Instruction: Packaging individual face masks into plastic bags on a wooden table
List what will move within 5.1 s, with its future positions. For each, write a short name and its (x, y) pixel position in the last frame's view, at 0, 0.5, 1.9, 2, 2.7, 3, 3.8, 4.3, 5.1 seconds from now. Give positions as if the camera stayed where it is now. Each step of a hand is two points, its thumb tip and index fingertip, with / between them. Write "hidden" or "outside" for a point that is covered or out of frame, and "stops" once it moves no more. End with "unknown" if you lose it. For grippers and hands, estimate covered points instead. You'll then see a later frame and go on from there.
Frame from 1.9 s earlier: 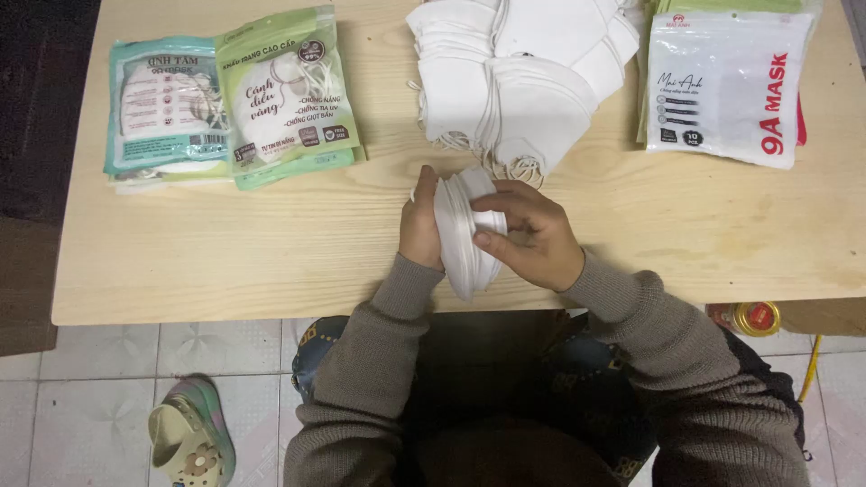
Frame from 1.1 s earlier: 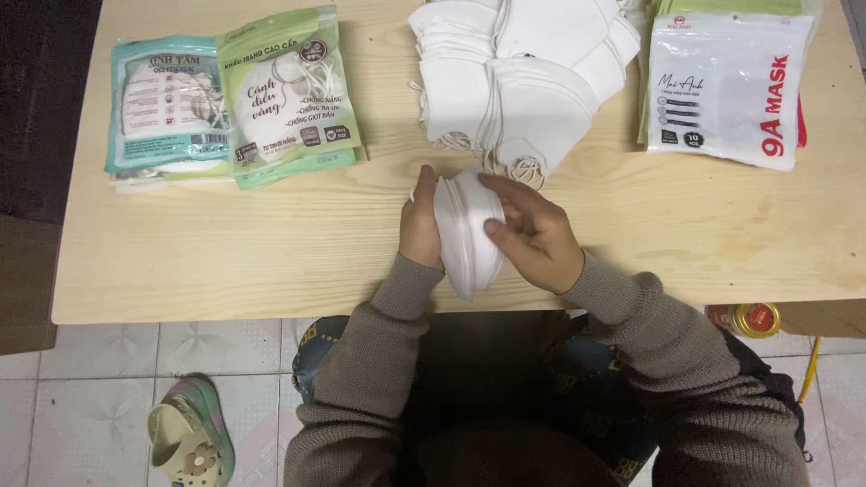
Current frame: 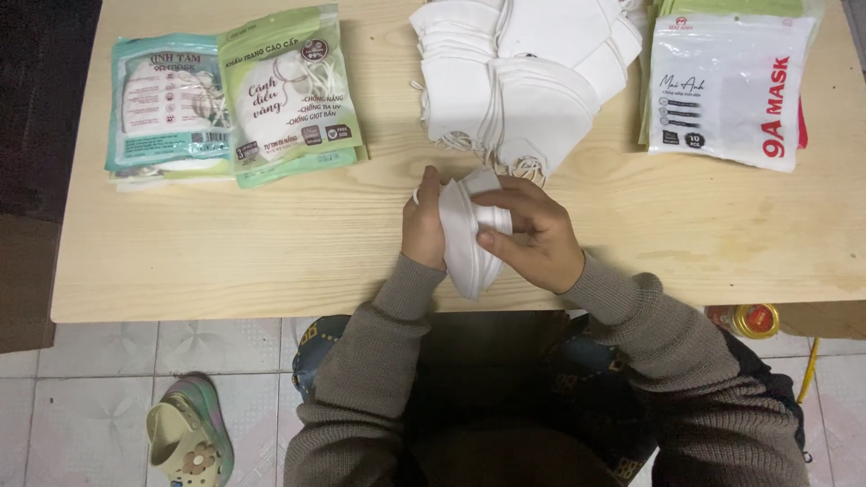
stack of white face masks: (470, 231) (471, 231) (500, 186) (501, 186) (500, 180) (413, 154) (365, 158) (348, 169) (427, 178)
white 9A MASK plastic bag: (727, 91) (727, 91) (727, 91) (727, 91) (727, 91) (734, 89) (731, 91) (605, 203) (479, 248)
left hand: (432, 172)/(451, 181) (431, 172)/(452, 183) (501, 215)/(490, 190) (496, 222)/(486, 195) (480, 213)/(468, 186) (428, 194)/(398, 153) (383, 200)/(358, 166) (370, 202)/(345, 182) (430, 221)/(415, 192)
right hand: (479, 234)/(477, 200) (488, 227)/(477, 204) (531, 208)/(552, 159) (527, 217)/(547, 162) (557, 190)/(565, 150) (676, 163)/(693, 124) (693, 146)/(704, 125) (542, 190)/(546, 151) (507, 121)/(454, 130)

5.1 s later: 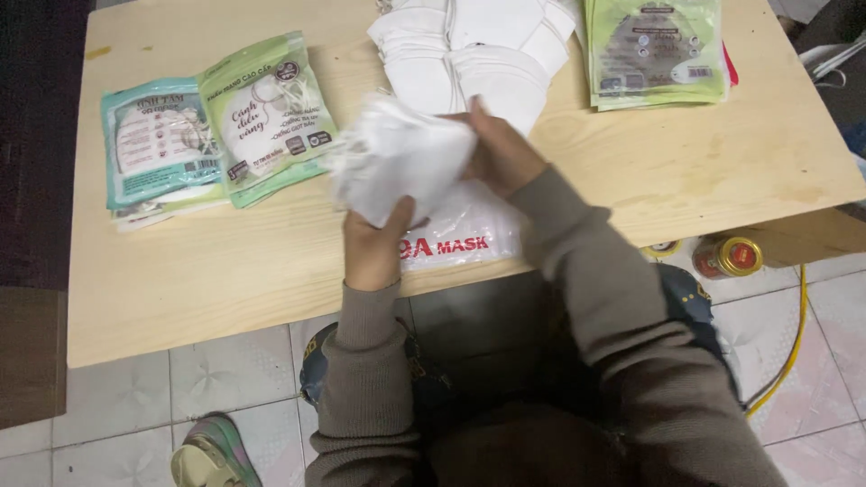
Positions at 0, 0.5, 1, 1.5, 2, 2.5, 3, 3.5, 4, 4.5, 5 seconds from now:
stack of white face masks: (403, 160) (533, 165) (565, 139) (561, 143) (534, 165) (513, 174) (502, 196) (504, 207) (503, 212) (512, 216) hidden
white 9A MASK plastic bag: (457, 223) (457, 223) (463, 192) (450, 193) (434, 198) (438, 180) (435, 190) (443, 186) (458, 188) (464, 196) (457, 204)
left hand: (412, 196)/(394, 175) (505, 214)/(483, 180) (520, 210)/(489, 159) (494, 211)/(485, 162) (461, 206)/(451, 173) (465, 190)/(458, 170) (469, 198)/(468, 203) (480, 196)/(479, 197) (496, 204)/(493, 202) (499, 207)/(495, 202) (508, 211)/(505, 211)
right hand: (463, 93)/(420, 115) (552, 190)/(542, 164) (573, 150)/(575, 128) (569, 155)/(569, 134) (540, 175)/(538, 153) (524, 195)/(523, 173) (504, 208)/(505, 210) (496, 223)/(498, 225) (488, 234)/(488, 234) (509, 203)/(509, 199) (495, 218)/(498, 216)

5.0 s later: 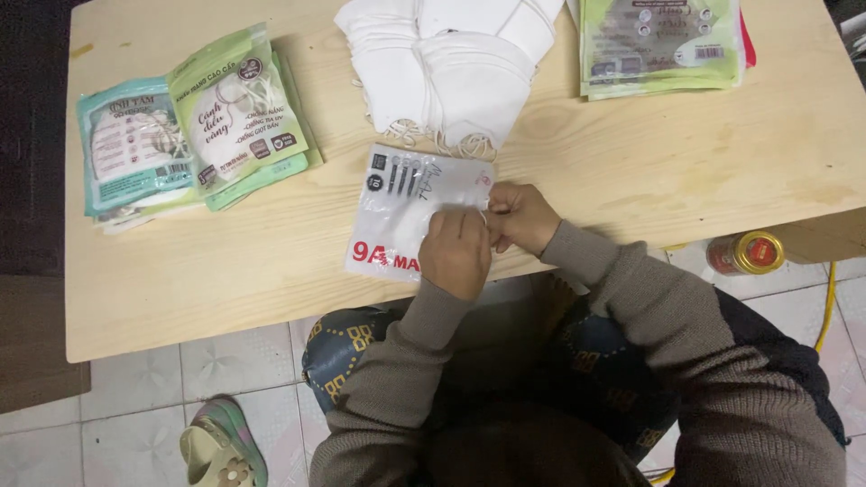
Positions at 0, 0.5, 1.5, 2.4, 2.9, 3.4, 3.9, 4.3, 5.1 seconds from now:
white 9A MASK plastic bag: (421, 215) (423, 220) (434, 224) (428, 222) (429, 223) (424, 225) (434, 233) (427, 196) (110, 147)
left hand: (480, 220)/(476, 220) (490, 221)/(485, 214) (493, 299)/(482, 234) (469, 273)/(476, 244) (473, 280)/(476, 245) (447, 266)/(446, 233) (345, 232)/(375, 250) (376, 274)/(298, 216) (129, 204)/(122, 197)
right hand: (476, 220)/(480, 218) (464, 229)/(463, 224) (505, 183)/(492, 171) (479, 203)/(472, 198) (477, 241)/(471, 234) (525, 184)/(515, 138) (482, 249)/(462, 215) (465, 206)/(455, 173) (284, 183)/(286, 160)

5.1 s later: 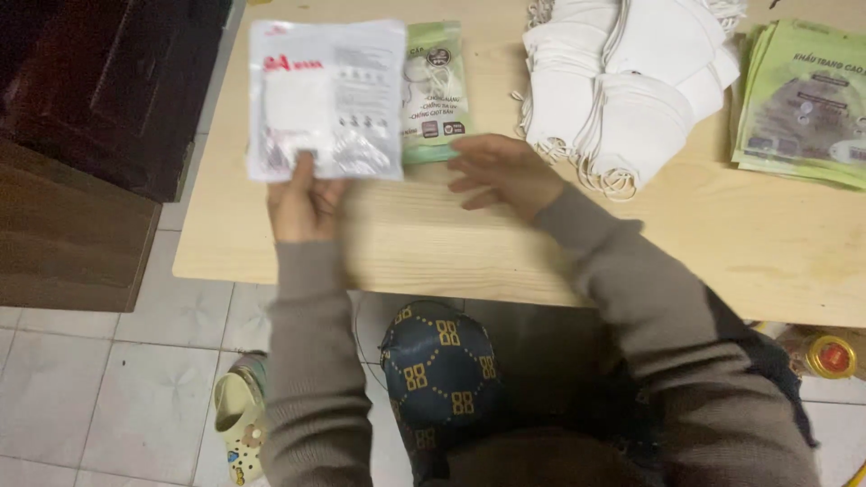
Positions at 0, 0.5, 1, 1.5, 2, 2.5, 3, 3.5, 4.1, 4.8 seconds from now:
white 9A MASK plastic bag: (326, 100) (274, 106) (311, 96) stops
white folded face mask: hidden hidden (606, 122) (635, 122) (601, 158) (562, 181) (555, 183) (539, 178) (531, 166) (517, 170)
white folded face mask: hidden hidden hidden hidden hidden (618, 107) (604, 117) (593, 144) (601, 150) (586, 179)
left hand: (304, 154)/(294, 147) (255, 133)/(260, 137) (282, 165)/(273, 178) (553, 152)/(543, 135) (531, 155)/(531, 141) (524, 155)/(536, 149) (527, 169)/(527, 163) (508, 159)/(493, 178) (495, 149)/(506, 144) (495, 159)/(506, 152)
right hand: (457, 166)/(452, 147) (545, 221)/(536, 204) (586, 185)/(581, 172) (633, 149)/(649, 115) (611, 153)/(618, 144) (577, 161)/(581, 149) (602, 145)/(617, 124) (603, 143)/(609, 131) (605, 138)/(610, 132) (588, 156)/(591, 144)

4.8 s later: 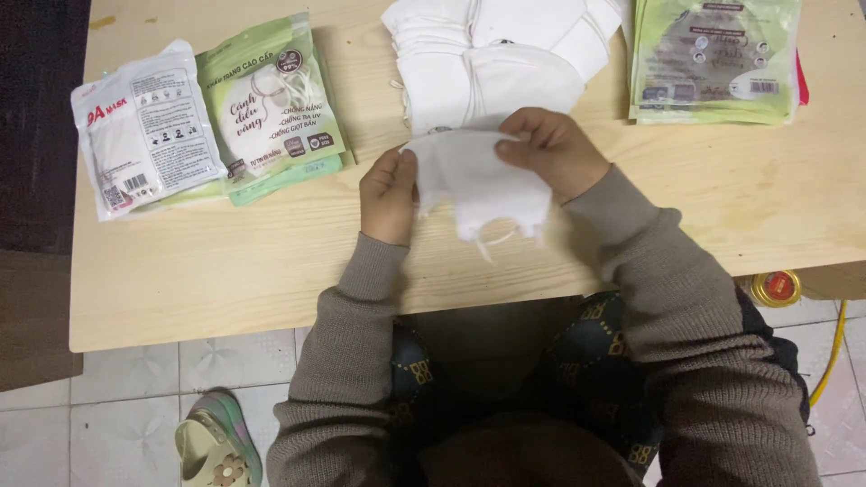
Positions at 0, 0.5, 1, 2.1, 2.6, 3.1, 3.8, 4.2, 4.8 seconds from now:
white folded face mask: (495, 183) (477, 185) (474, 183) (459, 185) (432, 185) hidden hidden hidden hidden
white folded face mask: hidden hidden (523, 87) (512, 109) (482, 170) (463, 182) (460, 184) (459, 188) hidden
white folded face mask: hidden hidden hidden hidden hidden (519, 88) (509, 97) (496, 140) (477, 194)
left hand: (405, 158)/(417, 147) (413, 160)/(434, 154) (415, 159)/(435, 157) (424, 161)/(415, 188) (405, 160)/(418, 152) (417, 162)/(426, 151) (422, 159)/(412, 187) (423, 161)/(427, 179) (424, 162)/(437, 156)
right hand: (498, 151)/(498, 136) (479, 156)/(484, 144) (481, 156)/(487, 147) (541, 97)/(540, 101) (499, 140)/(496, 133) (477, 160)/(480, 153) (506, 124)/(516, 101) (510, 129)/(507, 127) (477, 170)/(470, 167)

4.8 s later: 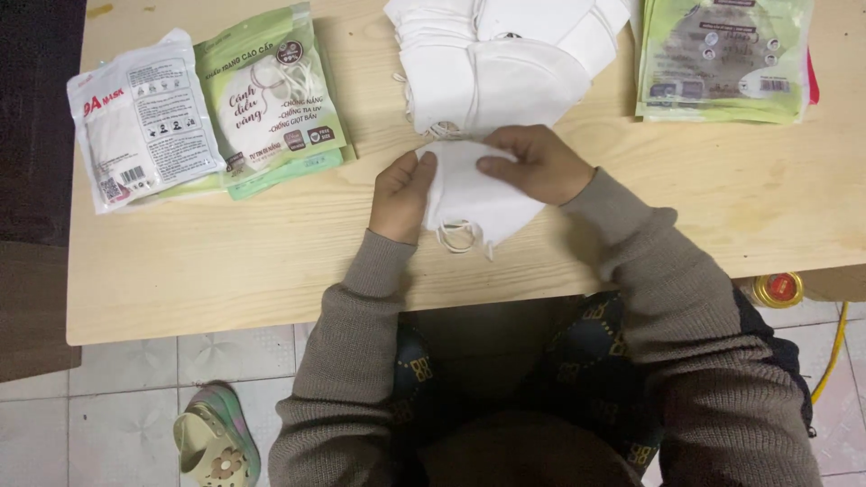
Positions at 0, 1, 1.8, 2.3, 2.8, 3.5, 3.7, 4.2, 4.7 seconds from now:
white folded face mask: (482, 189) (470, 184) (466, 182) hidden hidden hidden hidden hidden hidden
white folded face mask: (524, 84) (524, 84) (503, 118) (482, 168) (469, 180) (469, 181) (467, 179) hidden hidden
white folded face mask: hidden hidden hidden (525, 77) (525, 77) (514, 99) (508, 104) (510, 132) (480, 174)
left hand: (428, 157)/(441, 151) (437, 157)/(429, 184) (432, 155)/(424, 183) (420, 155)/(433, 156) (430, 155)/(439, 151) (429, 160)/(430, 140) (430, 168)/(420, 123) (429, 153)/(438, 147) (425, 142)/(444, 143)
right hand: (482, 165)/(475, 162) (531, 107)/(540, 81) (536, 98)/(537, 100) (496, 138)/(495, 122) (482, 150)/(483, 140) (542, 106)/(547, 88) (536, 101)/(545, 100) (537, 103)/(548, 84) (498, 148)/(499, 130)

